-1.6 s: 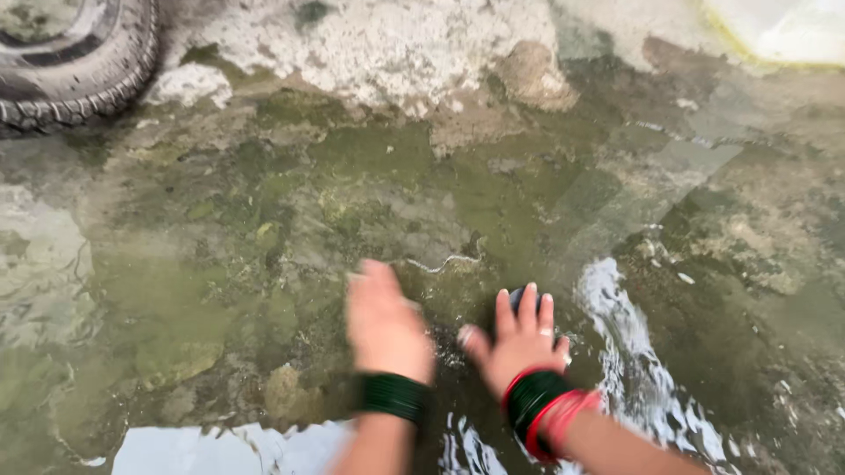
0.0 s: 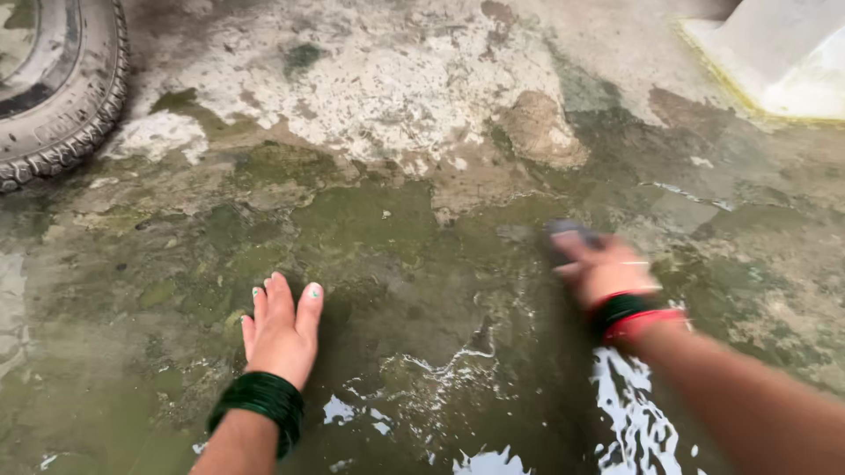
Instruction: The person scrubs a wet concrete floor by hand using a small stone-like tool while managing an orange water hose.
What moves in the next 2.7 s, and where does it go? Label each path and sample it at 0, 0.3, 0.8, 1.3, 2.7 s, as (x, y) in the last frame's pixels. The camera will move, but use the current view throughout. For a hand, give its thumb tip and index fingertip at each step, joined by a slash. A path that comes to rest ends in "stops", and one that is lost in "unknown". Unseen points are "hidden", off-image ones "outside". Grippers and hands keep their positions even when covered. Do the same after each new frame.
small dark gray scrubbing stone: (573, 239) (580, 205) (453, 247) (406, 377) outside
left hand: (319, 294)/(280, 274) (325, 295)/(274, 274) (341, 313)/(288, 277) (361, 330)/(326, 300) (642, 386)/(602, 330)
right hand: (558, 269)/(556, 240) (556, 225)/(565, 198) (456, 293)/(457, 260) (425, 416)/(422, 381) (831, 457)/outside

